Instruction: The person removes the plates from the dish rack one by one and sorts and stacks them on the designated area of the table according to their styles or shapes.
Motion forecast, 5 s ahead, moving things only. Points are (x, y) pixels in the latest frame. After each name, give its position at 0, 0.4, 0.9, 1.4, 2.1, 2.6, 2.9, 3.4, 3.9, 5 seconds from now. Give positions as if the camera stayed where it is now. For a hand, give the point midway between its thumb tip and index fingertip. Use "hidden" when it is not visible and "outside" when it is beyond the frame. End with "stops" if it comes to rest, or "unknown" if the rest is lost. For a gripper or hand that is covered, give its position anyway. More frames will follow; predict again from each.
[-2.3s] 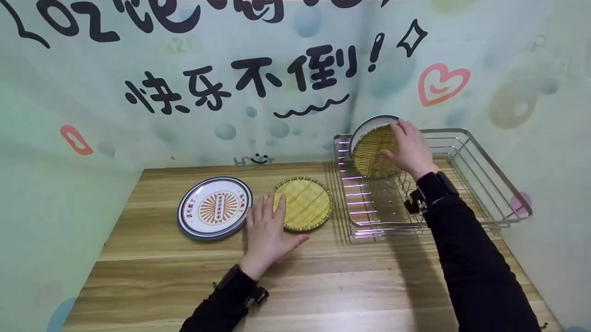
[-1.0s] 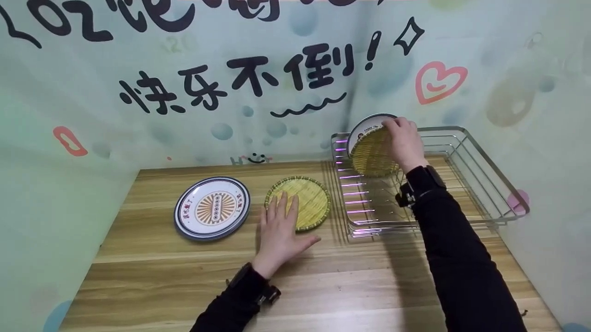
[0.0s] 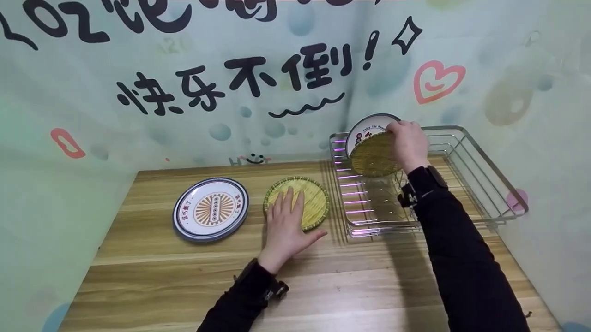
woven bamboo plate: (380, 154) (377, 150) (371, 136) (363, 134) (352, 138) (341, 144) (332, 150) (328, 155) (322, 160) (311, 166)
right hand: (390, 128) (392, 120) (391, 109) (390, 106) (383, 110) (372, 115) (364, 119) (358, 124) (353, 130) (340, 144)

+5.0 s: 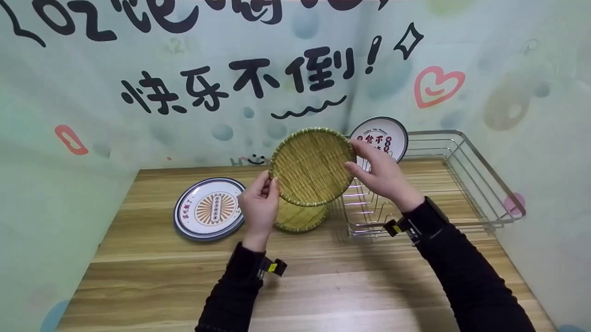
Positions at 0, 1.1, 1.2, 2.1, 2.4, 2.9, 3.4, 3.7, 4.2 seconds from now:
woven bamboo plate: (313, 167) (297, 174) (296, 175) (296, 187) (298, 190) (299, 196) (298, 197) stops
left hand: (275, 171) (260, 175) (259, 176) (263, 185) (265, 187) (267, 191) (267, 193) stops
right hand: (342, 146) (352, 164) (352, 166) (359, 175) (361, 175) (363, 176) stops

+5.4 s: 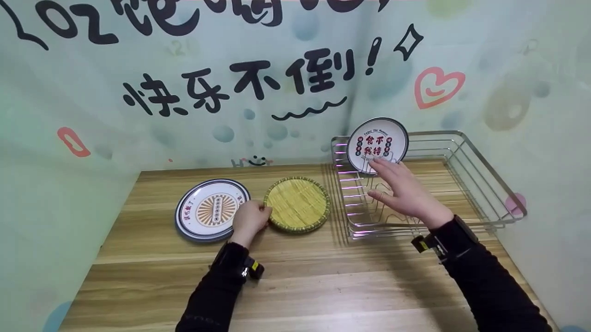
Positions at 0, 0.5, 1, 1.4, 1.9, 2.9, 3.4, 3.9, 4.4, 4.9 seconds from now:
left hand: (268, 204) (271, 207) (272, 206) (273, 198) (275, 198) (281, 204) (287, 207) (293, 205) (301, 200) (306, 196)

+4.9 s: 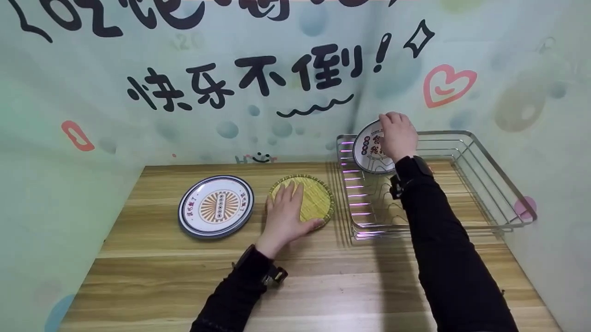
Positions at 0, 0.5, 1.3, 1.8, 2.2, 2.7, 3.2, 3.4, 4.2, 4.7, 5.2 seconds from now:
white plate with large red Chinese characters: (383, 146) (383, 147) (383, 148) (381, 134) (377, 124) (369, 122) (362, 132) (358, 135) (336, 145) (330, 156) (327, 163)
left hand: (310, 195) (312, 194) (318, 193) (318, 191) (319, 184) (316, 180) (313, 175) (312, 173) (301, 159) (298, 163) (293, 166)
right hand: (381, 120) (383, 119) (391, 120) (395, 105) (397, 95) (394, 91) (388, 100) (384, 103) (365, 111) (357, 122) (355, 132)

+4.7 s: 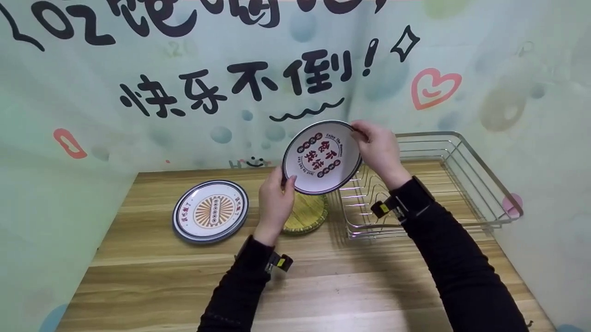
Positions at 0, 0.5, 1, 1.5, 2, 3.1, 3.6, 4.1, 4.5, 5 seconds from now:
white plate with large red Chinese characters: (322, 158) (319, 164) (315, 169) (311, 174) (303, 175) (276, 180) (260, 184) (241, 190) (227, 194) (214, 199)
left hand: (291, 166) (286, 169) (281, 170) (276, 173) (267, 176) (244, 185) (230, 190) (215, 197) (203, 205) (191, 211)
right hand: (348, 124) (346, 134) (344, 139) (337, 146) (339, 156) (344, 178) (346, 185) (350, 191) unknown

